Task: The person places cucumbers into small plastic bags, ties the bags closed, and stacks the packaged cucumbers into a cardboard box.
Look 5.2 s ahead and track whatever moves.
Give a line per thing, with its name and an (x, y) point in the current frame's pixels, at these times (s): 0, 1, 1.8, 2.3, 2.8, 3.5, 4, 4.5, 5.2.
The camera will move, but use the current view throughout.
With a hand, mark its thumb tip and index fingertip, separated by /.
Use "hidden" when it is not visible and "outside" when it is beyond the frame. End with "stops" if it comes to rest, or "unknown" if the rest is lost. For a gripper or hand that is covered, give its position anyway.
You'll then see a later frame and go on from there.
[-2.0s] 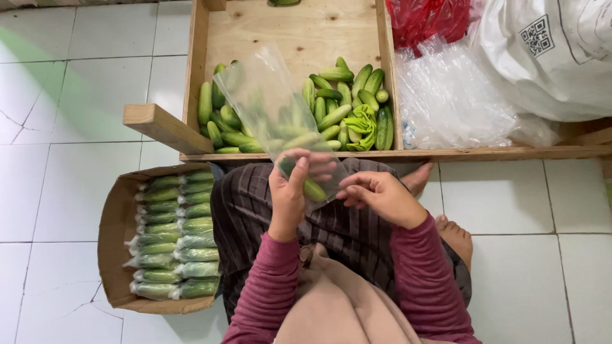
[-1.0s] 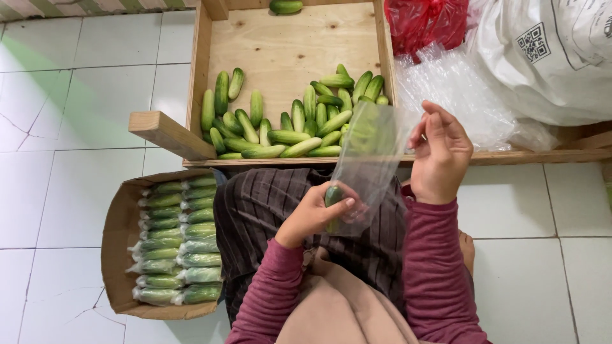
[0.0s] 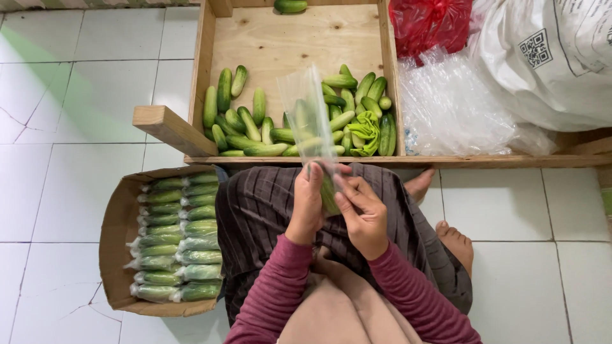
cucumber in clear plastic bag: (327, 191) (328, 188) (324, 188) (335, 190) (317, 204) (316, 215) (323, 235) (333, 197) (353, 169)
left hand: (314, 163)/(333, 164) (311, 168)/(338, 154) (327, 165)/(329, 164) (327, 169)/(338, 152) (307, 164)/(314, 168) (304, 168)/(322, 189) (360, 203)/(344, 225) (351, 204)/(343, 195) (323, 142)/(320, 136)
right hand: (337, 192)/(336, 174) (330, 200)/(328, 183) (322, 206)/(331, 176) (343, 191)/(340, 173) (327, 203)/(319, 199) (323, 218)/(327, 215) (371, 197)/(370, 166) (389, 159)/(389, 157) (338, 141)/(336, 137)

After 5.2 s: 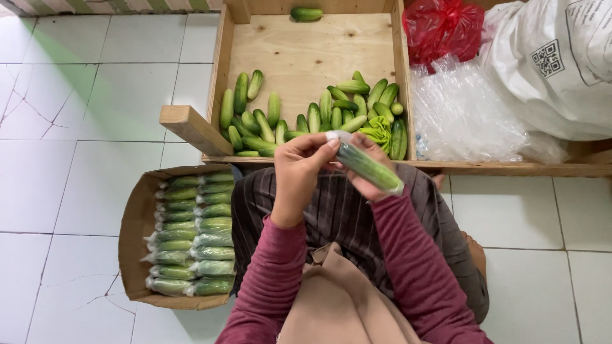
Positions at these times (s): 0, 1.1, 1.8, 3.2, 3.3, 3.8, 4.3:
cucumber in clear plastic bag: (367, 167) (340, 169) (356, 175) (347, 194) (344, 196) (333, 199) (328, 204)
left hand: (340, 139)/(336, 134) (329, 150)/(329, 147) (348, 158)/(343, 153) (342, 159)/(341, 155) (346, 164)/(344, 157) (341, 165)/(340, 162) (339, 169)/(337, 165)
right hand: (353, 140)/(351, 137) (331, 156)/(332, 155) (348, 147)/(347, 147) (347, 165)/(347, 150) (349, 161)/(347, 150) (340, 167)/(339, 161) (338, 165)/(341, 170)

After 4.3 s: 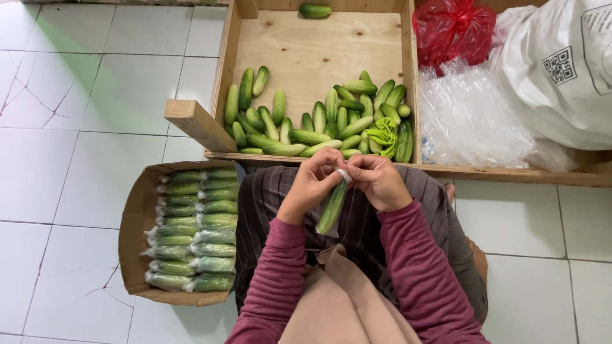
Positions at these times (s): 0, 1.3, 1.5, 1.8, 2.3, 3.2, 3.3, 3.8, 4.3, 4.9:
cucumber in clear plastic bag: (333, 205) (196, 223) (191, 220) (194, 213) (183, 217) (174, 220) (174, 221) (173, 221) (178, 209) (178, 209)
left hand: (345, 171)/(344, 166) (194, 214)/(180, 216) (178, 219)/(170, 217) (167, 227)/(158, 221) (179, 229)/(158, 224) (180, 232)/(166, 215) (180, 232)/(166, 217) (182, 234)/(165, 223) (186, 203)/(173, 185) (319, 153)/(322, 140)
right hand: (344, 167)/(346, 171) (208, 231)/(198, 212) (215, 225)/(201, 211) (206, 220)/(200, 206) (198, 223)/(194, 211) (196, 230)/(182, 215) (196, 230)/(181, 216) (195, 230)/(184, 211) (226, 189)/(222, 173) (365, 150)/(378, 133)

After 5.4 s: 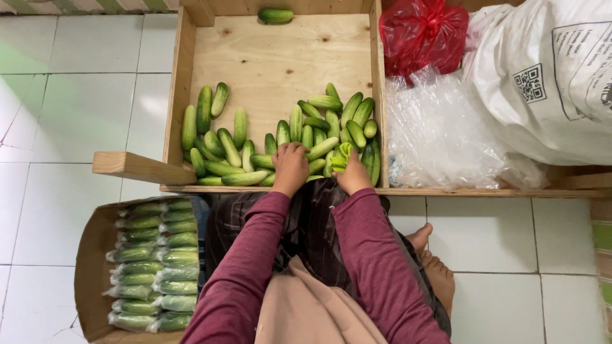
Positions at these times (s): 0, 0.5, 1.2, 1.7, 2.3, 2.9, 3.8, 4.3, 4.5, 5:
lime green cloth: (342, 158) (339, 156) (340, 158) (346, 158) (345, 162) (344, 161) (349, 160) (352, 159) (354, 157) (312, 163)
green cucumber: (325, 102) (318, 102) (306, 103) (258, 125) (265, 131) stops
green cucumber: (317, 123) (317, 123) (317, 123) (317, 123) (317, 123) (317, 123) (320, 118) (323, 114) (314, 120) (297, 164)
left hand: (305, 161)/(308, 154) (323, 113)/(331, 93) (315, 111)/(306, 97) (268, 129)/(257, 123) (341, 103)/(338, 90) (310, 122)/(311, 105) (331, 140)/(335, 128) (331, 113)/(331, 105) (320, 119)/(320, 112) (287, 149)/(294, 143)
right hand: (335, 171)/(354, 150) (331, 168)/(346, 156) (332, 168)/(350, 156) (337, 168)/(355, 157) (336, 174)/(354, 163) (333, 173)/(353, 162) (338, 170)/(358, 159) (350, 170)/(362, 161) (355, 162)/(360, 159) (317, 155)/(324, 158)

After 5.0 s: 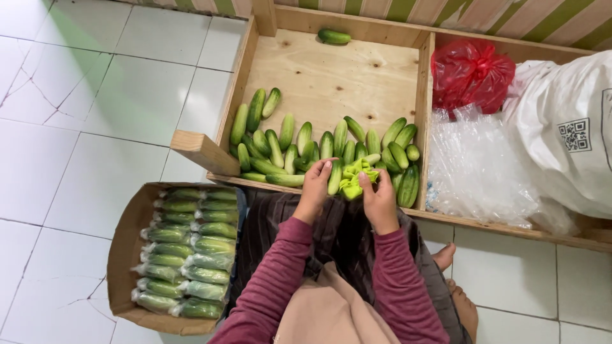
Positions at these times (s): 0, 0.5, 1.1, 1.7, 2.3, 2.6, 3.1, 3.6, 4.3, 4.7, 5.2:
lime green cloth: (357, 178) (342, 207) (328, 223) (348, 213) (355, 211) (365, 205) (376, 199) (357, 212) (352, 213) (369, 202) (369, 201)
green cucumber: (335, 177) (335, 213) (321, 224) hidden hidden hidden (357, 225) hidden hidden hidden hidden
left hand: (325, 161)/(332, 156) (342, 186)/(351, 180) (321, 183)/(330, 181) (333, 171)/(341, 168) (342, 180)/(348, 178) (348, 179)/(354, 177) (357, 195)/(363, 193) (342, 187)/(349, 185) (335, 184)/(342, 182) (353, 189)/(359, 187) (348, 190)/(353, 189)
right hand: (361, 171)/(365, 175) (332, 199)/(333, 182) (328, 216)/(322, 191) (351, 206)/(351, 178) (359, 204)/(360, 175) (369, 203)/(376, 176) (387, 196)/(393, 177) (358, 207)/(363, 177) (348, 212)/(358, 179) (367, 200)/(375, 180) (375, 197)/(379, 177)

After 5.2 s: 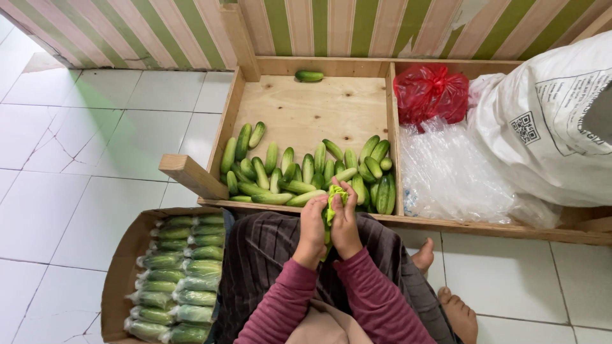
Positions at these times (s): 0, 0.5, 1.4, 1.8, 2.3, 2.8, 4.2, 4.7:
lime green cloth: (335, 203) (320, 211) (317, 206) (317, 205) (333, 206) (338, 210) (335, 216) (335, 216)
left hand: (320, 198)/(325, 197) (297, 187)/(308, 175) (302, 193)/(313, 188) (305, 194)/(317, 182) (326, 201)/(332, 186) (333, 203)/(341, 192) (325, 197)/(333, 186) (332, 197)/(326, 197)
right hand: (338, 197)/(342, 181) (313, 207)/(321, 181) (316, 205)/(316, 192) (314, 205)/(321, 184) (339, 194)/(335, 205) (343, 190)/(332, 200) (338, 191)/(332, 205) (331, 201)/(328, 205)

